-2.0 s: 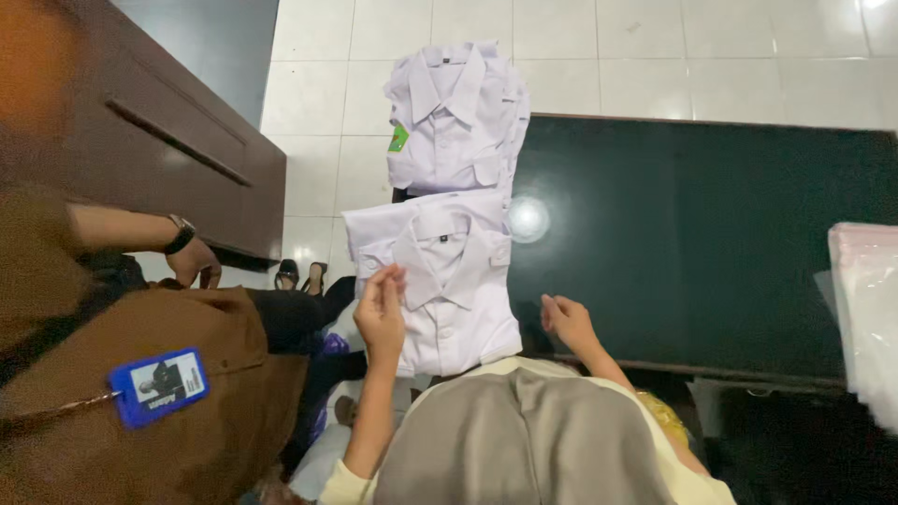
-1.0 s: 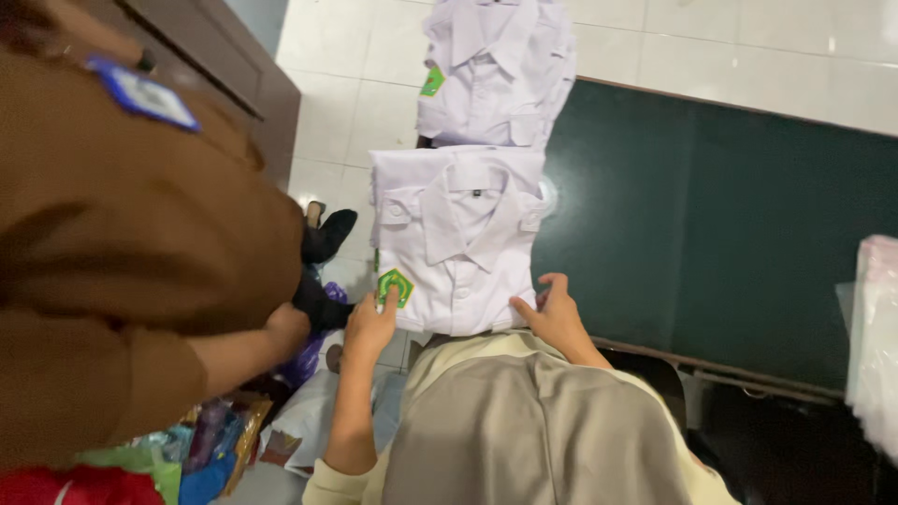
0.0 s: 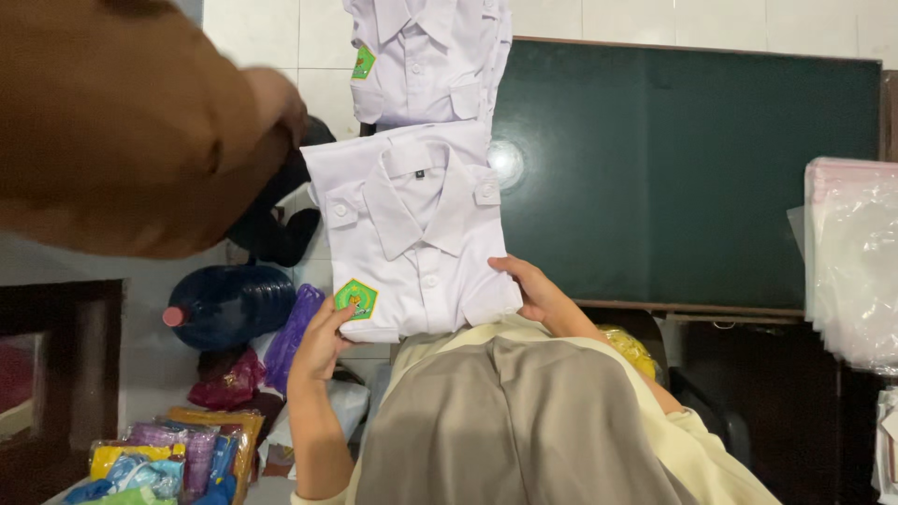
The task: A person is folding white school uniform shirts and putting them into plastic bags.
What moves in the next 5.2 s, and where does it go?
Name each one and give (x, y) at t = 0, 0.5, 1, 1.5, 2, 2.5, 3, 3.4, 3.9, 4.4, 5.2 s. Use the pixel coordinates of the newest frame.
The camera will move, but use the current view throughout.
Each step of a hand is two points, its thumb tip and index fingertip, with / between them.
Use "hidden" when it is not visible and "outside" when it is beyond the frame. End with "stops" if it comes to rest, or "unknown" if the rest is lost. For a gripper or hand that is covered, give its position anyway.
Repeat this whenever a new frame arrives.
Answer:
folded white shirt with green badge: (418, 236) (419, 245) (418, 246) (462, 253) (599, 220) (629, 206) (619, 215) (629, 221) stops
clear plastic bag: hidden hidden hidden hidden hidden hidden hidden hidden outside (803, 245) (637, 246)
left hand: (354, 313)/(354, 298) (348, 307)/(361, 303) (332, 302)/(349, 287) (412, 277)/(414, 255) (558, 232)/(552, 211) (576, 238)/(566, 226) (565, 251)/(556, 235) (579, 253)/(575, 239) (584, 252)/(582, 239) (581, 247)/(585, 238) (566, 273)/(560, 247)
right hand: (489, 271)/(485, 263) (493, 256)/(478, 252) (483, 231)/(459, 245) (558, 249)/(523, 243) (652, 234)/(631, 232) (692, 209)/(684, 200) (694, 219)/(683, 203) (803, 252)/(832, 241) (850, 290)/(890, 300) (743, 265)/(742, 270) (698, 276)/(696, 273)

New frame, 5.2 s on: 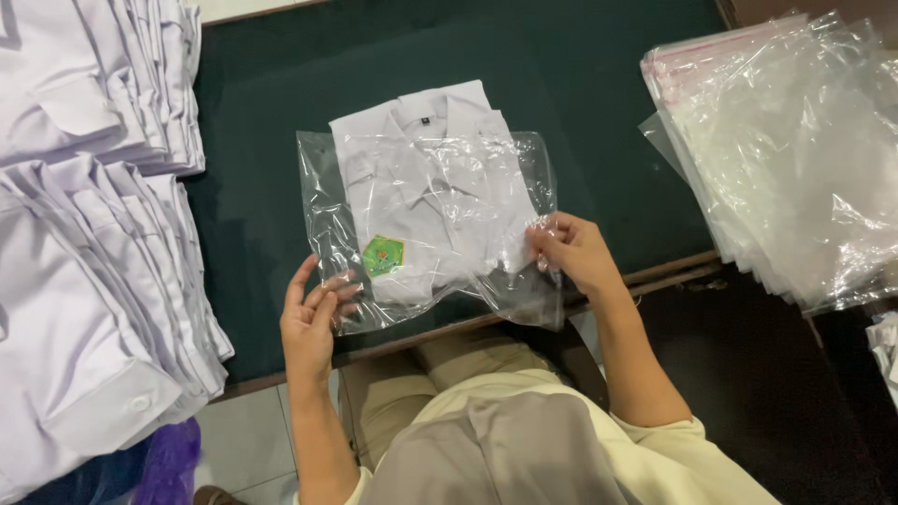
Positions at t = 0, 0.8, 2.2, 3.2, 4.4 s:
folded white shirt with green badge: (432, 194) (432, 194) (432, 194) (432, 194) (490, 200)
clear plastic bag: (428, 229) (428, 220) (395, 222) (356, 214) (301, 211)
left hand: (333, 304)/(313, 268) (316, 313)/(295, 297) (446, 341)/(421, 278) (440, 338)/(461, 312) (362, 333)/(377, 279)
right hand: (534, 243)/(534, 240) (556, 215)/(552, 217) (490, 356)/(429, 342) (438, 328)/(392, 309) (550, 211)/(582, 192)

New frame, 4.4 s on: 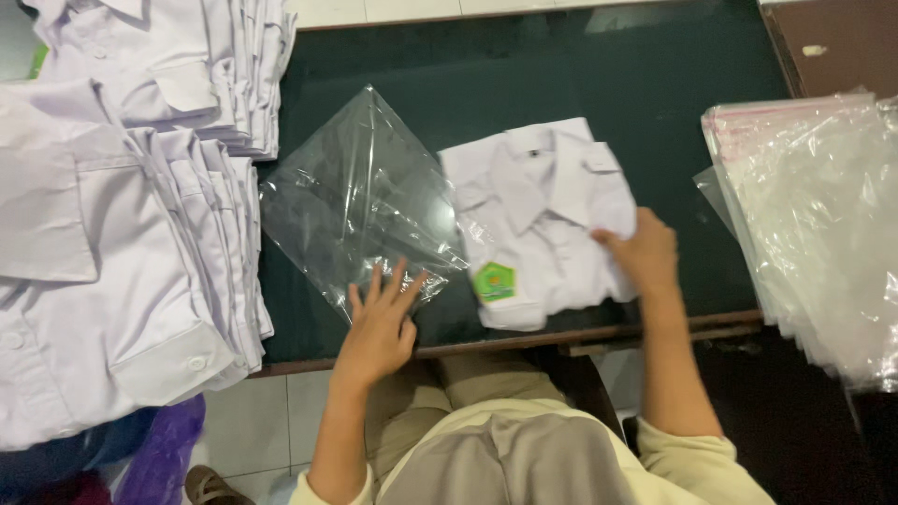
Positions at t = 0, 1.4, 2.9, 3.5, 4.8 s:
folded white shirt with green badge: (540, 224) (577, 227) (578, 223) (580, 228) (625, 248)
clear plastic bag: (365, 208) (370, 226) stops
left hand: (406, 331)/(428, 282) (526, 236)/(519, 245) (535, 229)/(494, 228) (558, 232)/(508, 223) (466, 362)/(455, 299)
right hand: (598, 244)/(632, 231) (641, 179)/(648, 186) (601, 197)/(661, 187) (606, 221)/(661, 216) (636, 266)/(645, 221)

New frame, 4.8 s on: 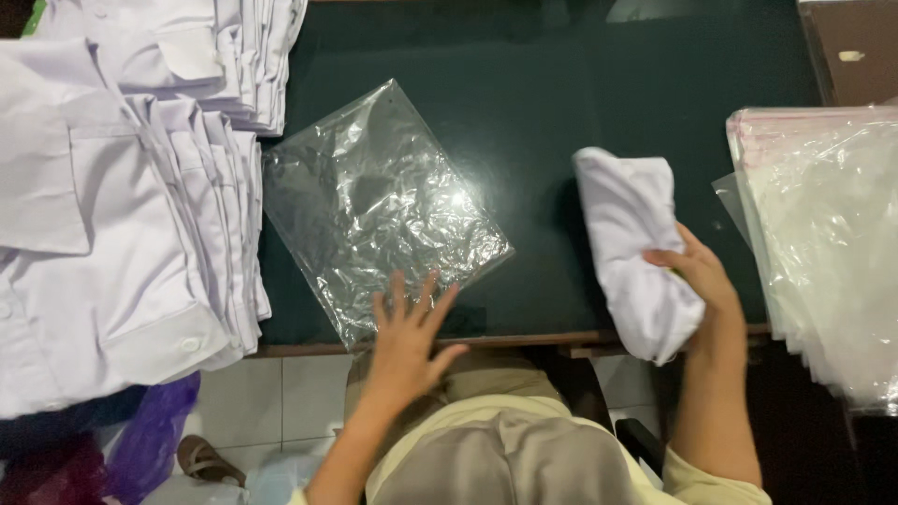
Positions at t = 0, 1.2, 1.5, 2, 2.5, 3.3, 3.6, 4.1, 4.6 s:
folded white shirt with green badge: (638, 252) (689, 304) (607, 354) (611, 316) (581, 285) (601, 289) (630, 267) (588, 247) (555, 254)
clear plastic bag: (382, 208) (474, 192) (493, 177) (498, 206) (563, 227) (620, 257) (639, 258) (584, 246) (570, 249)
left hand: (466, 358)/(460, 293) (492, 282)/(509, 264) (526, 252)/(546, 233) (541, 291)/(562, 261) (639, 353)/(661, 336) (599, 317)/(553, 254) (604, 368)/(555, 284) (500, 317)/(507, 291) (533, 320)/(498, 287)
right hand: (648, 271)/(661, 225) (700, 309)/(700, 303) (620, 375)/(612, 352) (612, 339)/(608, 305) (597, 331)/(600, 326) (602, 296)/(609, 294) (655, 267)/(669, 284) (585, 247)/(607, 231) (601, 237)/(637, 201)

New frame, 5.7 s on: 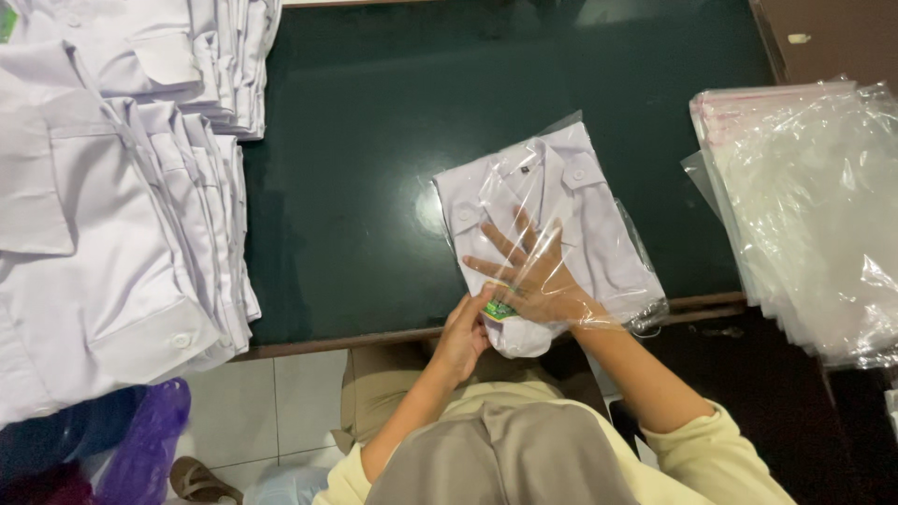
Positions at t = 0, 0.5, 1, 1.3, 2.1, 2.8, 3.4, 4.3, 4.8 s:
folded white shirt with green badge: (544, 236) (541, 230) (534, 225) (534, 224) (533, 215) (531, 213) (527, 215) (534, 222) (535, 223)
clear plastic bag: (547, 234) (543, 229) (534, 226) (534, 225) (534, 217) (534, 215) (526, 218) (536, 227) (536, 232)
left hand: (487, 301)/(494, 294) (496, 279)/(476, 268) (475, 272)/(475, 261) (484, 278)/(476, 269) (462, 302)/(451, 294) (541, 351)/(546, 329) (503, 346)/(502, 318) (452, 327)/(463, 321) (458, 335)/(464, 334)
right hand: (488, 298)/(469, 268) (530, 292)/(536, 244) (498, 309)/(492, 261) (476, 335)/(462, 290) (523, 309)/(513, 263) (529, 294)/(528, 254) (524, 311)/(524, 260) (621, 323)/(630, 326) (621, 337)/(634, 348)

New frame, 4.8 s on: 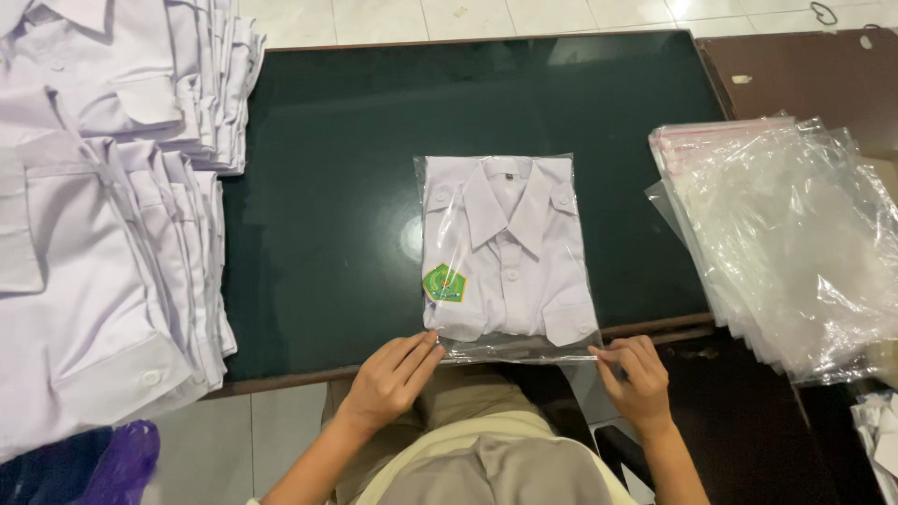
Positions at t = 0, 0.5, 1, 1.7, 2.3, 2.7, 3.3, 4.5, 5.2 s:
folded white shirt with green badge: (505, 250) (503, 250) (507, 245) (495, 184) (405, 187) stops
clear plastic bag: (505, 258) (502, 260) (505, 252) (483, 184) (397, 186) (402, 193) (403, 189) (411, 172) (418, 196)
left hand: (433, 361)/(439, 359) (435, 383)/(416, 388) (458, 327)/(434, 312) (348, 340)/(341, 309) (417, 290)/(411, 266) (460, 261)/(487, 241) (467, 249)/(466, 250) (402, 291)/(409, 276) (375, 326)/(376, 319)
right hand: (593, 358)/(606, 368) (591, 365)/(591, 365) (474, 383)/(477, 301) (554, 200)/(576, 181) (495, 292)/(486, 281) (506, 283)/(505, 268) (506, 273)/(507, 266) (527, 254)/(511, 246) (509, 271)/(508, 272)

